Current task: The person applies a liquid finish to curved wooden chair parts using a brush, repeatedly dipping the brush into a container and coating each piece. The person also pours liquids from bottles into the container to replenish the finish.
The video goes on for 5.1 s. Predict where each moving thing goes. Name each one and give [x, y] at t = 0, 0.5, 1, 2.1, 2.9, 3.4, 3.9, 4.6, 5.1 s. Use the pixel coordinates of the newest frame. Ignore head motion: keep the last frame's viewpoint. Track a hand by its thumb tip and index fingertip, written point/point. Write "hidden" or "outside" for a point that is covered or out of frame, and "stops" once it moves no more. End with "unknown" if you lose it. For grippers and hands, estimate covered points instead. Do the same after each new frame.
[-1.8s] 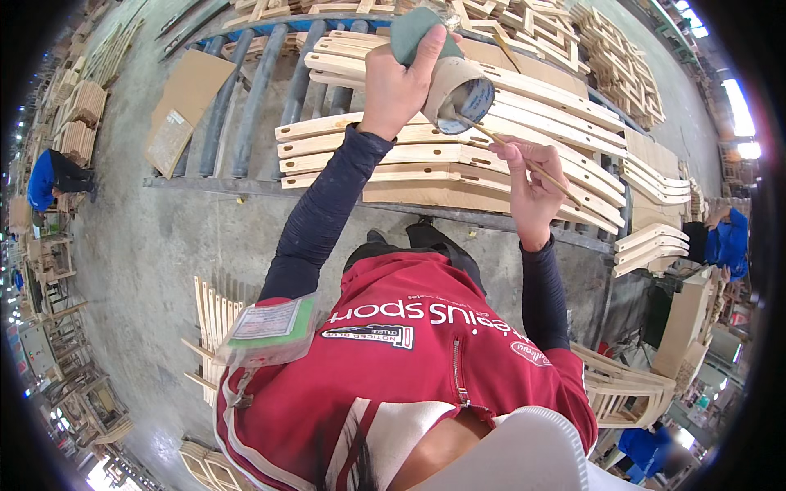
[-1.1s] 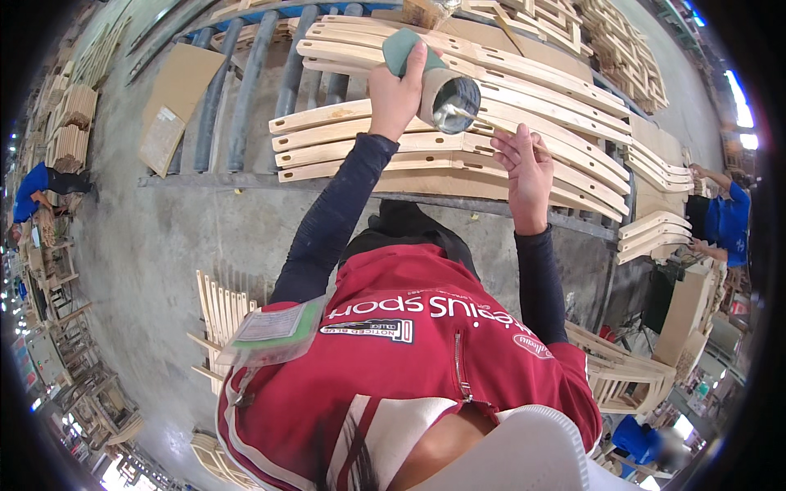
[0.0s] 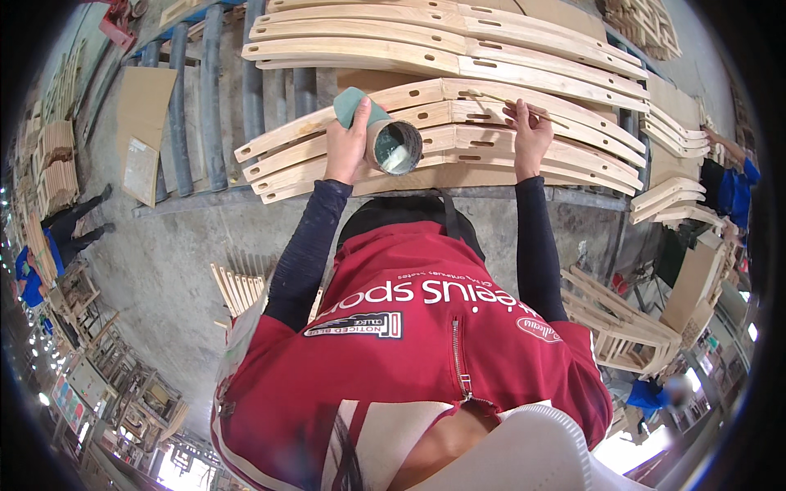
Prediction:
beige cylindrical container with green pad: [388, 141] [385, 144] [372, 148] [357, 113] [431, 62] [454, 50] [441, 36] [402, 80] [382, 113]
thin wooden brush with white tip: [506, 103] [502, 95] [492, 88] [528, 97] [545, 144] [533, 157] [522, 95] [525, 73] [524, 65]
left hand: [366, 98]/[377, 107] [359, 101]/[374, 109] [341, 109]/[358, 116] [319, 66]/[344, 70] outside outside outside [372, 36]/[390, 48] [356, 69]/[369, 79]
right hand: [520, 101]/[520, 103] [493, 90]/[503, 93] [480, 84]/[487, 90] [532, 95]/[527, 92] [539, 141]/[543, 136] [528, 149]/[530, 148] [541, 105]/[539, 103] [538, 68]/[536, 70] [525, 60]/[528, 67]

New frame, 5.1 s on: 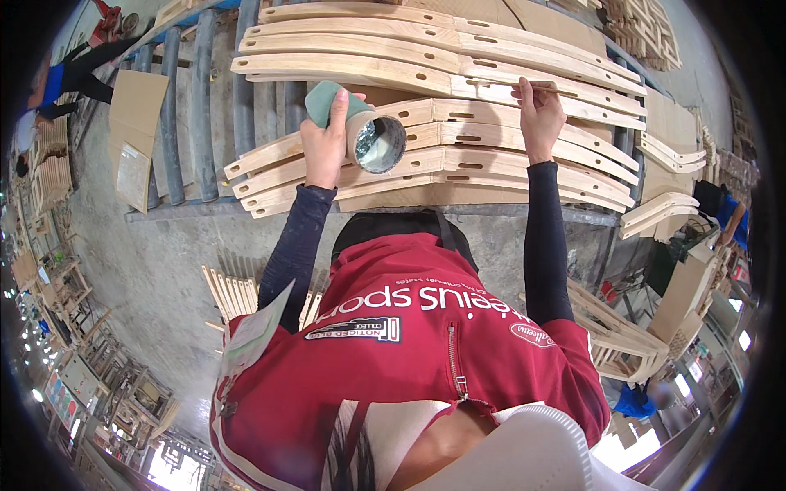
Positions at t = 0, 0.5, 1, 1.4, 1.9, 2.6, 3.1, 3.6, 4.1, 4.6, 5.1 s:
beige cylindrical container with green pad: [370, 136] [359, 140] [354, 145] [361, 131] [402, 72] [411, 43] [439, 40] [447, 14] [438, 10] [437, 43] [436, 39]
thin wooden brush with white tip: [518, 85] [498, 74] [510, 71] [511, 78] [529, 140] [533, 183] [561, 166] [557, 163] [528, 95] [509, 94] [514, 114]
left hand: [345, 91]/[358, 99] [331, 97]/[345, 103] [320, 103]/[333, 108] [326, 86]/[345, 91] outside unknown
right hand: [520, 80]/[523, 86] [494, 67]/[503, 75] [499, 66]/[509, 72] [513, 73]/[517, 76] [510, 128]/[519, 126] [522, 174]/[539, 180] [548, 152]/[561, 153] [542, 150]/[554, 150] [553, 111]/[552, 98] [521, 95]/[516, 95] [504, 108]/[513, 108]

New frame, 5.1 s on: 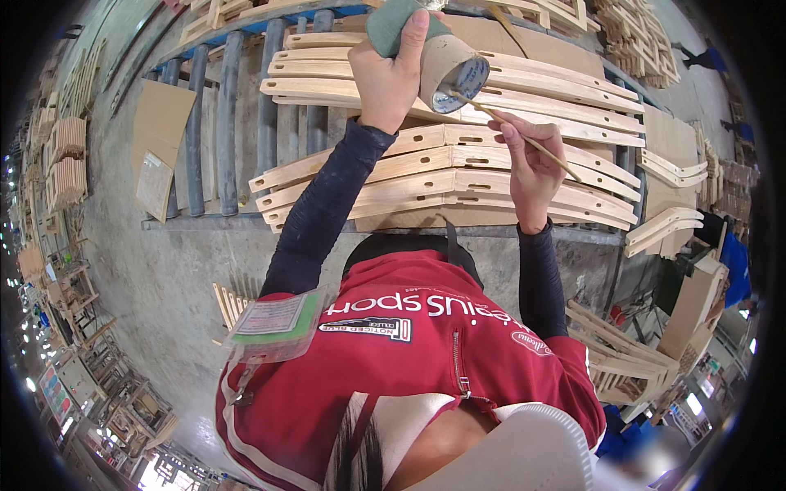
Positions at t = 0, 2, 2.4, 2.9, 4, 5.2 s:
beige cylindrical container with green pad: [447, 68] [387, 154] [374, 154] [367, 156] [399, 87] [418, 61]
thin wooden brush with white tip: [516, 133] [519, 86] [511, 77] [521, 78] [514, 168] [523, 183]
left hand: [417, 17]/[422, 24] [356, 115]/[371, 123] [342, 116]/[358, 123] [335, 119]/[352, 124] [342, 11]/[375, 6] outside
right hand: [507, 127]/[515, 128] [512, 83]/[518, 87] [502, 74]/[510, 77] [508, 74]/[517, 79] [501, 158]/[510, 158] [531, 194]/[534, 186]

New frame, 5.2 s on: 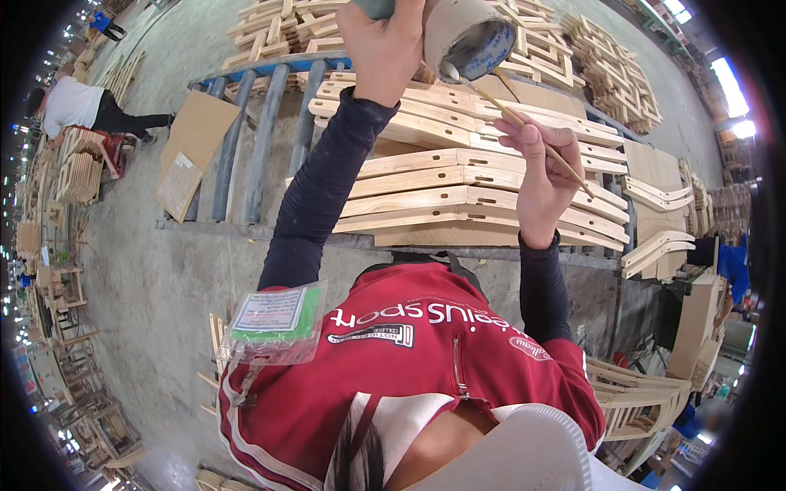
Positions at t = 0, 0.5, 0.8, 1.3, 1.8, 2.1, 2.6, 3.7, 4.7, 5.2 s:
beige cylindrical container with green pad: [462, 34] [456, 63] [440, 89] [383, 149] [382, 163] [379, 164] [375, 166] [377, 174] [405, 146] [386, 149]
thin wooden brush with white tip: [521, 124] [515, 106] [519, 107] [522, 105] [512, 99] [509, 95] [510, 96] [507, 95] [478, 186] [492, 193]
left hand: outside [430, 17]/[440, 28] [417, 52]/[428, 64] [362, 114]/[369, 122] [359, 129]/[363, 137] [355, 130]/[361, 139] [349, 133]/[355, 140] [351, 138]/[360, 148] [379, 97]/[392, 96] [349, 86]/[369, 79]
right hand: [527, 128]/[528, 126] [530, 112]/[523, 114] [532, 104]/[526, 103] [517, 100]/[521, 105] [507, 94]/[511, 99] [505, 93]/[509, 96] [501, 92]/[508, 94] [501, 91]/[506, 95] [480, 188]/[478, 179] [482, 191]/[476, 181]

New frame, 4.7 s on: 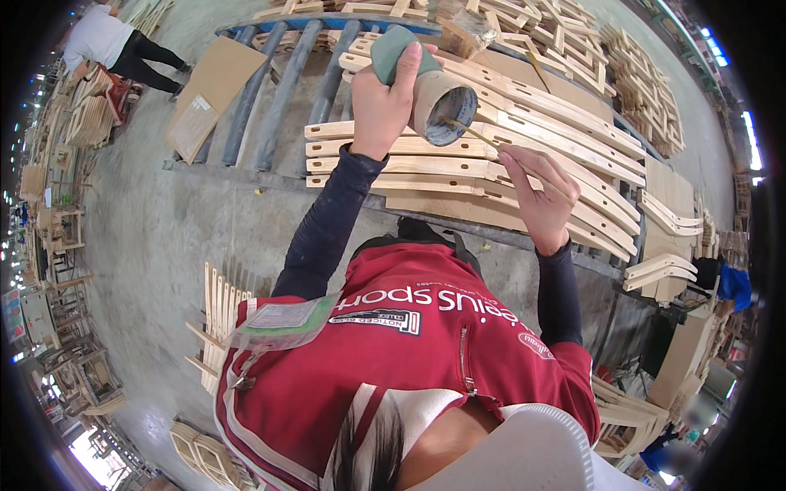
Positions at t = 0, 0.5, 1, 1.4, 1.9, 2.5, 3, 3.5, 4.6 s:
beige cylindrical container with green pad: [437, 101] [423, 91] [371, 64] [428, 54] [582, 88] [608, 95] [608, 106] [597, 104] [554, 91]
thin wooden brush with white tip: [506, 153] [523, 156] [501, 149] [545, 146] [606, 179] [623, 164] [608, 180] [617, 183] [574, 169]
left hand: [419, 47]/[430, 52] [398, 20]/[415, 23] outside outside outside [624, 37]/[606, 22] [610, 31]/[607, 25] [599, 24]/[592, 20] [537, 21]/[532, 18]
right hand: [507, 156]/[507, 145] [512, 153]/[509, 141] [498, 152]/[492, 140] [535, 156]/[532, 147] [604, 182]/[604, 173] [616, 161]/[623, 151] [601, 180]/[603, 165] [611, 181]/[614, 168] [584, 175]/[573, 165]

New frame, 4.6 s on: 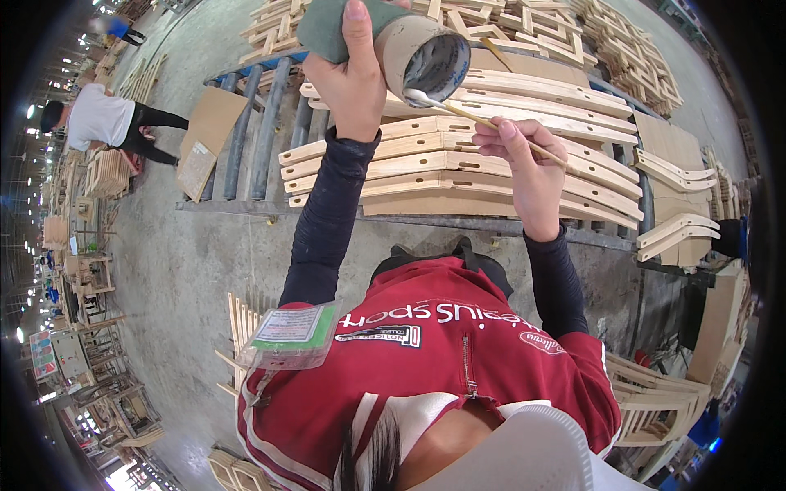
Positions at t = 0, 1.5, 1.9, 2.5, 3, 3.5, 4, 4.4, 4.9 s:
beige cylindrical container with green pad: [416, 55] [356, 167] [353, 156] [351, 153] [349, 155] [348, 159] [343, 164] [340, 146] [344, 73]
thin wooden brush with white tip: [491, 125] [483, 67] [477, 70] [479, 67] [478, 65] [461, 64] [458, 57] [468, 52] [413, 91]
left hand: [355, 6]/[375, 3] [330, 137]/[345, 144] [328, 128]/[341, 136] [326, 126]/[339, 134] [322, 127]/[338, 134] [323, 132]/[336, 139] [315, 139]/[328, 144] [315, 120]/[328, 124] [310, 41]/[328, 41]
right hand: [503, 127]/[491, 122] [473, 64]/[476, 69] [469, 65]/[472, 72] [471, 63]/[474, 70] [469, 60]/[472, 68] [455, 60]/[463, 66] [451, 53]/[461, 58] [464, 49]/[466, 55] [410, 89]/[416, 90]

